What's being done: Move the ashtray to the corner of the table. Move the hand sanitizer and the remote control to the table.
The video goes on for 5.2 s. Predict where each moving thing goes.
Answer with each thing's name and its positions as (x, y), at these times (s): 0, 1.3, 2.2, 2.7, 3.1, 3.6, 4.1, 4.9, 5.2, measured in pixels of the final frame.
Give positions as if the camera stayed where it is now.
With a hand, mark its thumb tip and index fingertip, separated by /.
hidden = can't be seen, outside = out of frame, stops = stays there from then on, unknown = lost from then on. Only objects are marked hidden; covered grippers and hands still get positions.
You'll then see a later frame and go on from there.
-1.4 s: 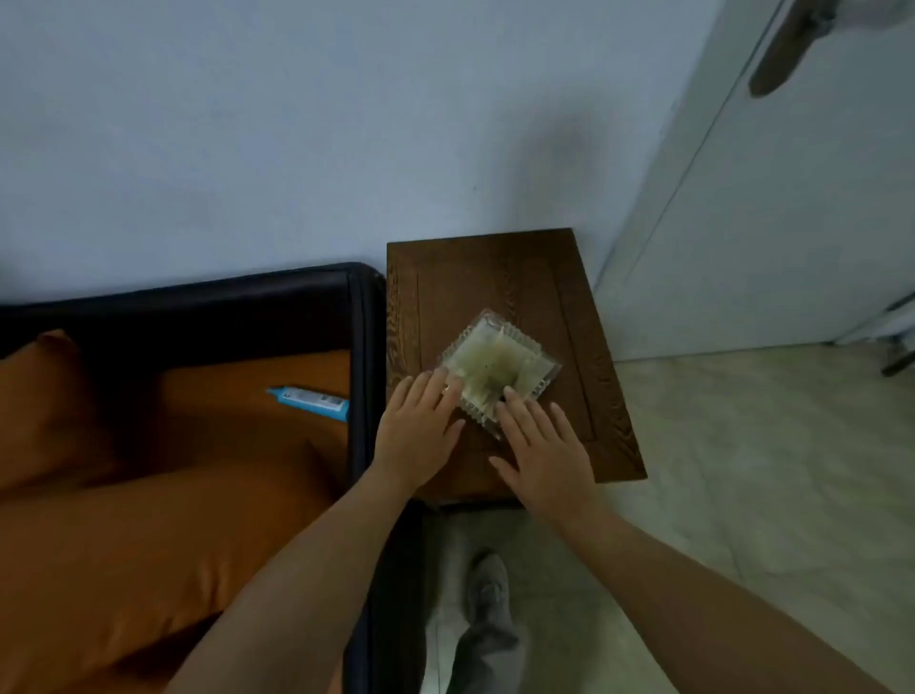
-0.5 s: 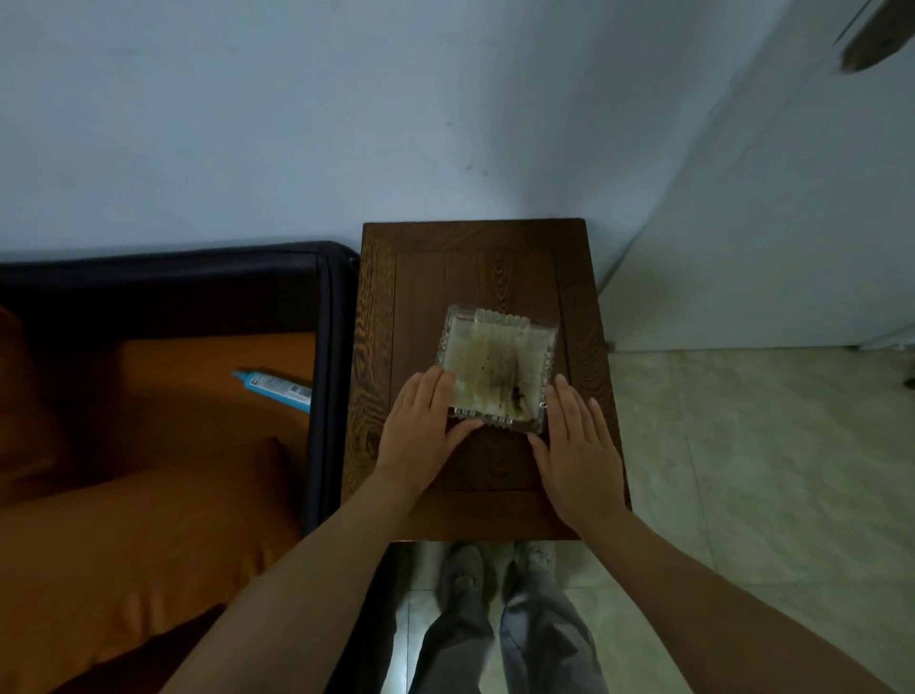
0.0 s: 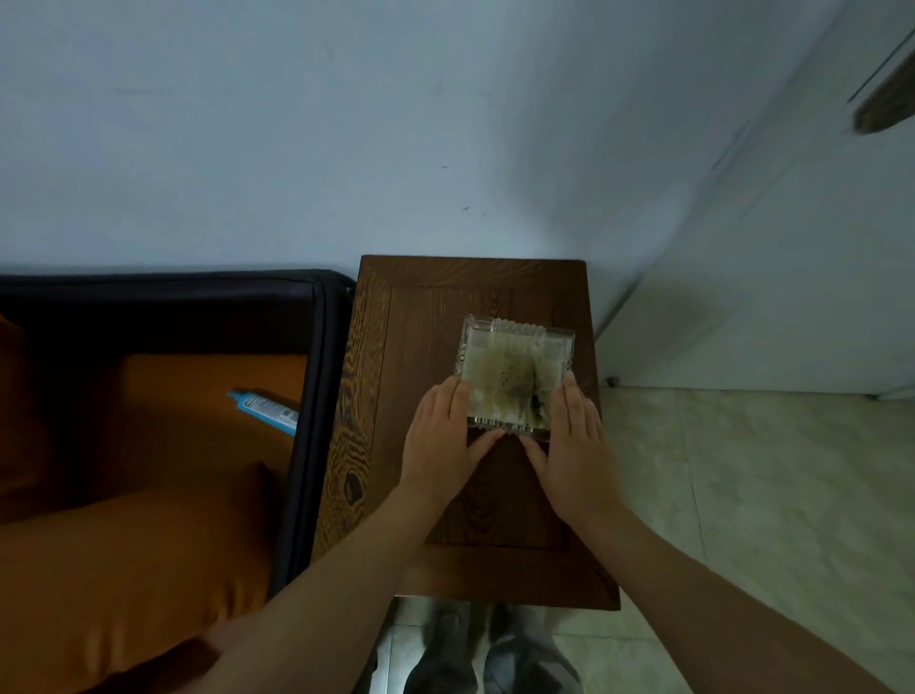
square glass ashtray: (513, 375) (539, 297) (552, 283) stops
left hand: (501, 423)/(463, 385) (531, 339)/(500, 305) (430, 449)/(411, 396) (230, 587)/(213, 520) (85, 625)/(60, 555) (44, 558)/(21, 506) (112, 450)/(99, 413) (208, 416)/(201, 394) (201, 407)/(197, 391)
right hand: (526, 434)/(565, 385) (564, 335)/(593, 288) (494, 423)/(491, 378) (290, 544)/(284, 486) (160, 572)/(157, 514) (122, 523)/(123, 478) (168, 456)/(178, 420) (284, 445)/(278, 412) (281, 434)/(268, 402)

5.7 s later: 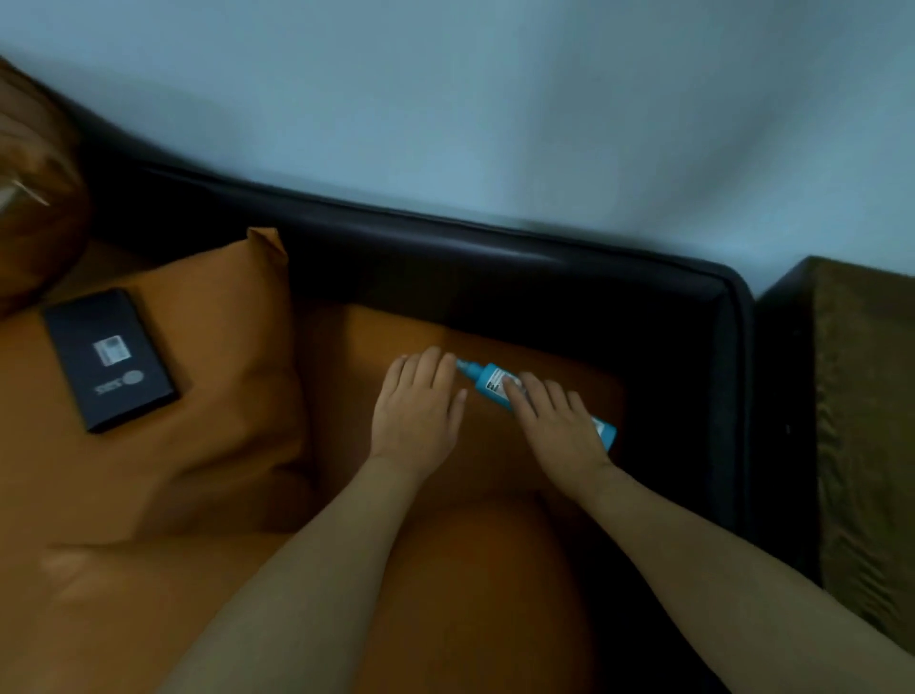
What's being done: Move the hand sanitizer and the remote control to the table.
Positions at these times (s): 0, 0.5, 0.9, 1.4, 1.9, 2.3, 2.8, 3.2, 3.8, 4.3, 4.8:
blue hand sanitizer spray bottle: (532, 402) (467, 412) (356, 401) (323, 360) (322, 359) (315, 367) (331, 369) (467, 387) outside outside outside
flat black remote control: (110, 359) (110, 359) (110, 359) (101, 338) (115, 351) (111, 362) (146, 355) (246, 359) (830, 619) outside outside
left hand: (459, 392)/(444, 358) (339, 433)/(314, 389) (166, 408)/(121, 364) (178, 360)/(117, 310) (164, 373)/(126, 320) (133, 363)/(119, 320) (165, 371)/(158, 321) (273, 402)/(275, 323) outside outside outside
right hand: (545, 444)/(519, 378) (469, 461)/(455, 389) (356, 442)/(346, 375) (328, 404)/(316, 342) (331, 399)/(315, 340) (321, 408)/(307, 347) (332, 412)/(325, 346) (458, 444)/(471, 366) outside outside outside

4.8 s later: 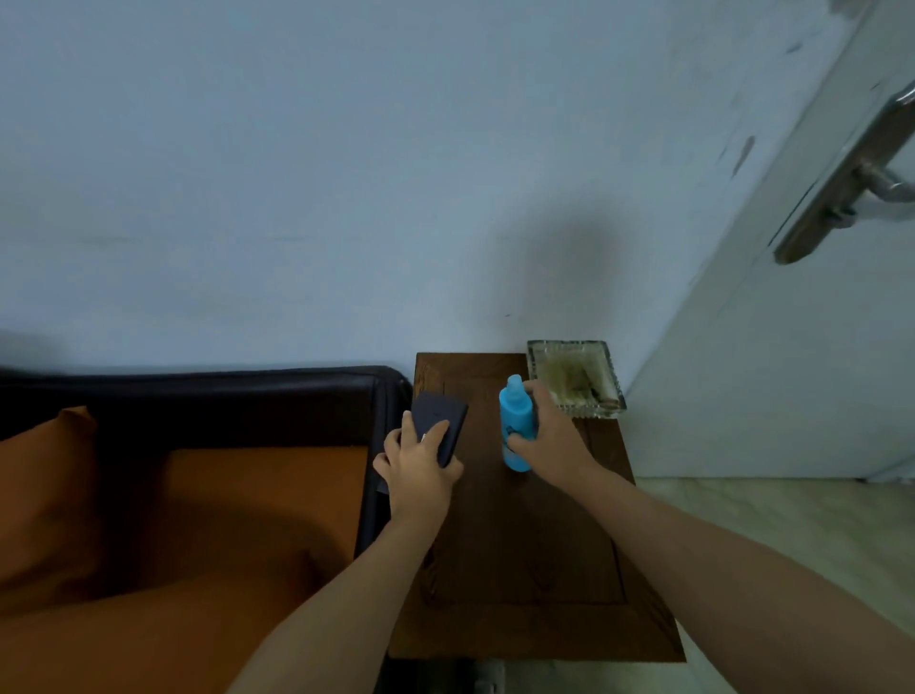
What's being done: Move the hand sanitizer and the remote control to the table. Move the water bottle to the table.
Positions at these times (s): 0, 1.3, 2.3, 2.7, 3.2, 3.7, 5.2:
blue hand sanitizer spray bottle: (516, 425) (516, 340) (515, 329) stops
flat black remote control: (429, 438) (474, 386) (498, 395) (509, 393) (511, 393) (517, 394) (511, 414)
left hand: (452, 453)/(440, 412) (492, 401)/(481, 375) (521, 413)/(504, 388) (510, 406)/(509, 386) (514, 405)/(510, 382) (518, 408)/(513, 379) (330, 573)/(316, 503)
right hand: (511, 437)/(510, 394) (518, 328)/(520, 299) (523, 321)/(530, 293) (528, 327)/(532, 294) (532, 335)/(532, 297) (543, 344)/(538, 302) (410, 535)/(387, 490)

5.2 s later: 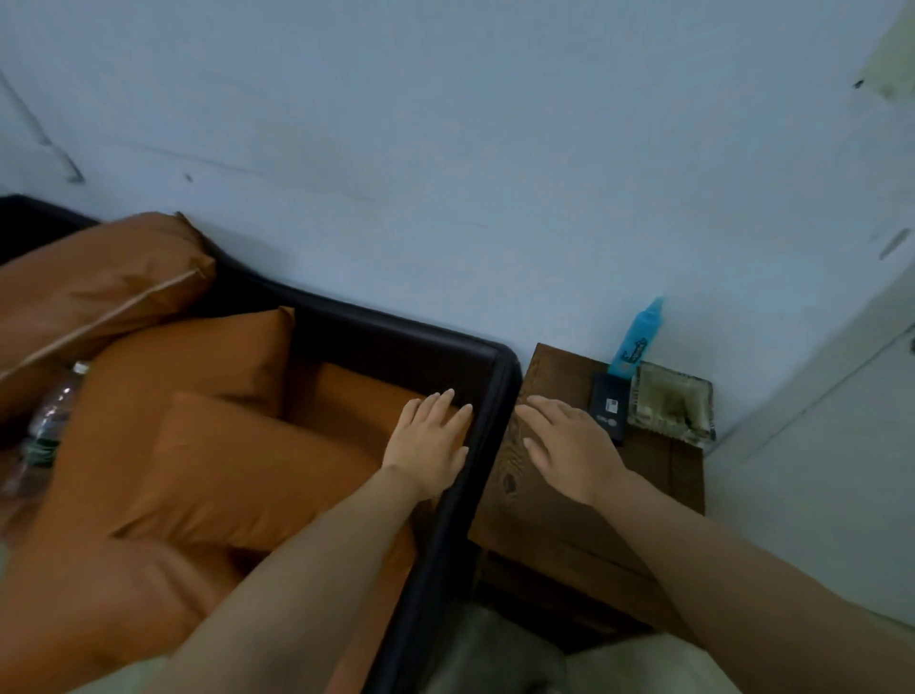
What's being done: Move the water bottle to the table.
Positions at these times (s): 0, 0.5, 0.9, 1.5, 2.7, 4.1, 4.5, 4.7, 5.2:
clear water bottle with green label: (47, 432) (47, 432) (47, 432) (47, 432) (47, 432) (66, 411) (23, 436) outside outside
left hand: (469, 440)/(470, 396) (347, 491)/(335, 435) (176, 570)/(148, 511) outside outside (5, 435)/(20, 406) outside outside outside
right hand: (527, 436)/(518, 405) (398, 464)/(384, 430) (255, 532)/(234, 495) outside outside (56, 393)/(66, 370) (9, 400)/(24, 403) outside outside

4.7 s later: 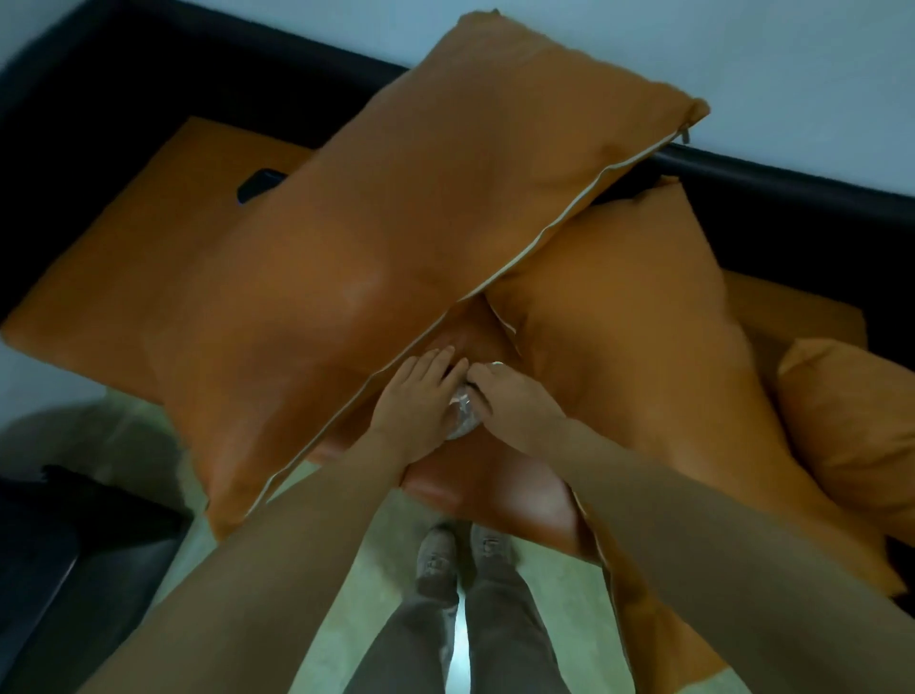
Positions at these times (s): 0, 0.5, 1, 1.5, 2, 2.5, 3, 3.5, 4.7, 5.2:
clear water bottle with green label: (462, 411) (436, 457) (545, 600) outside outside outside outside outside outside outside
left hand: (445, 417)/(452, 370) (427, 431)/(426, 389) (462, 539)/(460, 475) outside/(575, 641) outside outside outside outside outside outside
right hand: (470, 385)/(469, 377) (447, 457)/(458, 462) (549, 599)/(560, 599) outside outside outside outside outside outside outside

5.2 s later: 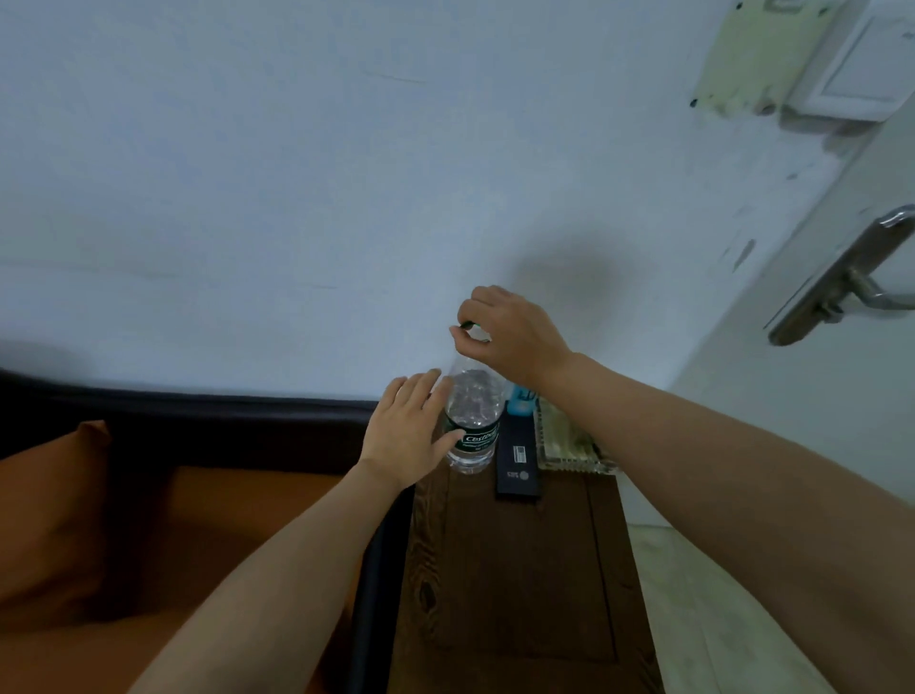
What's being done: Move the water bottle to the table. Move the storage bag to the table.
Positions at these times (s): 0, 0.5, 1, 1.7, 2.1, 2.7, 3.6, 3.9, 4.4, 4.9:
clear water bottle with green label: (473, 408) (479, 400) (478, 387) (473, 386) (484, 359) (485, 353) (484, 359) (484, 359) (484, 359) hidden
left hand: (460, 430)/(441, 380) (478, 414)/(447, 352) (482, 408)/(454, 337) (473, 417)/(445, 360) (485, 393)/(459, 329) (484, 382)/(461, 327) (449, 429)/(442, 353) (446, 497)/(433, 417) (231, 684)/(184, 601) outside
right hand: (460, 323)/(473, 329) (487, 393)/(477, 337) (496, 394)/(478, 331) (483, 385)/(458, 359) (497, 350)/(475, 317) (497, 344)/(477, 310) (509, 417)/(492, 361) (498, 476)/(483, 419) (287, 634)/(270, 576) outside

